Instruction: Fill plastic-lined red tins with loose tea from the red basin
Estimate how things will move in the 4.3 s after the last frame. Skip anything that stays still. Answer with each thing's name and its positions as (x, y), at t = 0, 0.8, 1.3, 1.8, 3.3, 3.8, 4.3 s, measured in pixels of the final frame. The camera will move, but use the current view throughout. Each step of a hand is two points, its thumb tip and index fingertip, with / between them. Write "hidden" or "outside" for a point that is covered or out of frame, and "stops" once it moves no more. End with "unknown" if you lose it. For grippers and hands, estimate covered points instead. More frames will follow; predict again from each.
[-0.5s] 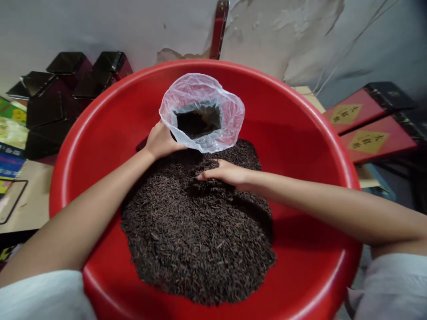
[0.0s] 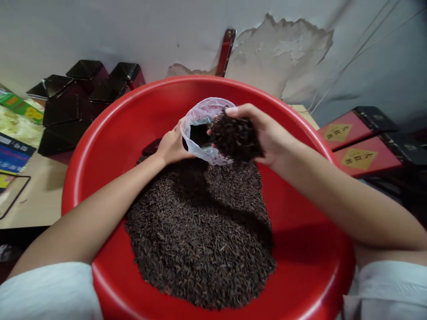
red rectangular tea tin: (204, 134) (206, 135) (210, 135) (209, 138) (197, 122) (192, 110) (198, 125)
translucent plastic liner bag: (212, 125) (217, 127) (222, 128) (221, 132) (201, 107) (183, 89) (199, 109)
right hand: (224, 113)/(212, 127) (179, 221)/(173, 169) (166, 206)/(155, 176) (210, 233)/(198, 217) (208, 225)/(202, 224) (217, 170)/(231, 161) (208, 184)/(212, 184)

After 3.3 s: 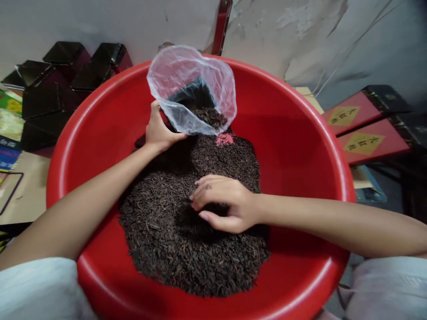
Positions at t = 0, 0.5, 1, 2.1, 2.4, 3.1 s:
red rectangular tea tin: (189, 108) (183, 94) (190, 112) (200, 134) (204, 134) (208, 129)
translucent plastic liner bag: (192, 91) (170, 70) (191, 93) (208, 134) (216, 140) (220, 121)
left hand: (190, 135)/(166, 103) (184, 121)/(158, 97) (186, 138)/(174, 111) (189, 151)/(186, 117) (193, 155)/(192, 117) (194, 150)/(191, 113)
right hand: (198, 219)/(194, 217) (213, 160)/(228, 150) (203, 174)/(208, 175) unknown

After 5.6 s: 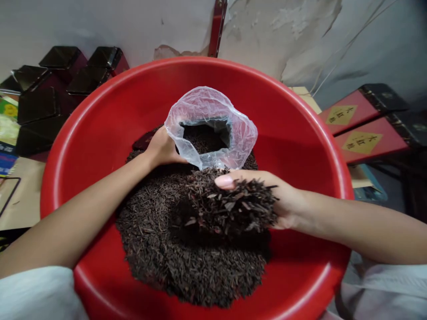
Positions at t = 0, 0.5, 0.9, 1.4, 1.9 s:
red rectangular tea tin: (204, 140) (203, 134) (202, 129) (201, 123) (200, 123)
translucent plastic liner bag: (211, 129) (211, 121) (211, 113) (211, 104) (209, 105)

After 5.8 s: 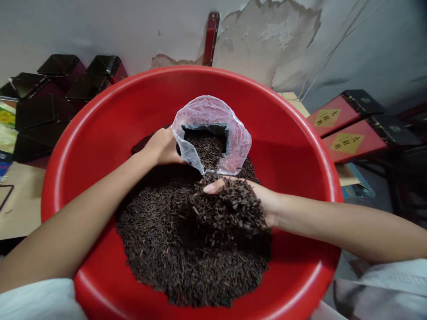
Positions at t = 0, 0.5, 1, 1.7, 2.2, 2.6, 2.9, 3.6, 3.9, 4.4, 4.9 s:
red rectangular tea tin: hidden hidden (198, 136) (193, 113) (202, 143) (196, 135) (196, 135) (206, 133) (206, 138) (191, 125) (201, 145)
translucent plastic liner bag: hidden hidden (205, 115) (195, 87) (214, 134) (204, 118) (205, 115) (219, 111) (206, 88) (179, 100) (207, 122)

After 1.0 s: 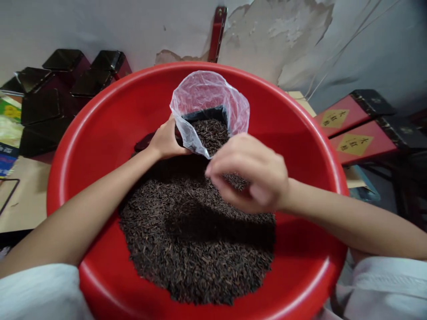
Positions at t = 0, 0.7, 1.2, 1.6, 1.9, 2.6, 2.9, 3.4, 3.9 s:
red rectangular tea tin: (202, 133) (197, 110) (205, 141) (199, 132) (200, 132) (211, 130) (210, 136) (194, 123) (204, 143)
translucent plastic liner bag: (209, 112) (200, 83) (218, 132) (208, 116) (209, 112) (225, 108) (211, 85) (183, 96) (211, 119)
left hand: (195, 151)/(187, 124) (190, 138)/(171, 106) (190, 156)/(190, 125) (186, 149)/(183, 119) (187, 150)/(185, 115) (198, 152)/(194, 110) (198, 134)/(180, 109) (187, 143)/(170, 120) (193, 165)/(185, 133)
right hand: (211, 178)/(202, 180) (187, 206)/(187, 165) (195, 212)/(191, 181) (194, 221)/(189, 203) (214, 185)/(200, 179) (221, 122)/(220, 98) (297, 55)/(294, 67) (218, 147)/(224, 83) (207, 160)/(211, 161)

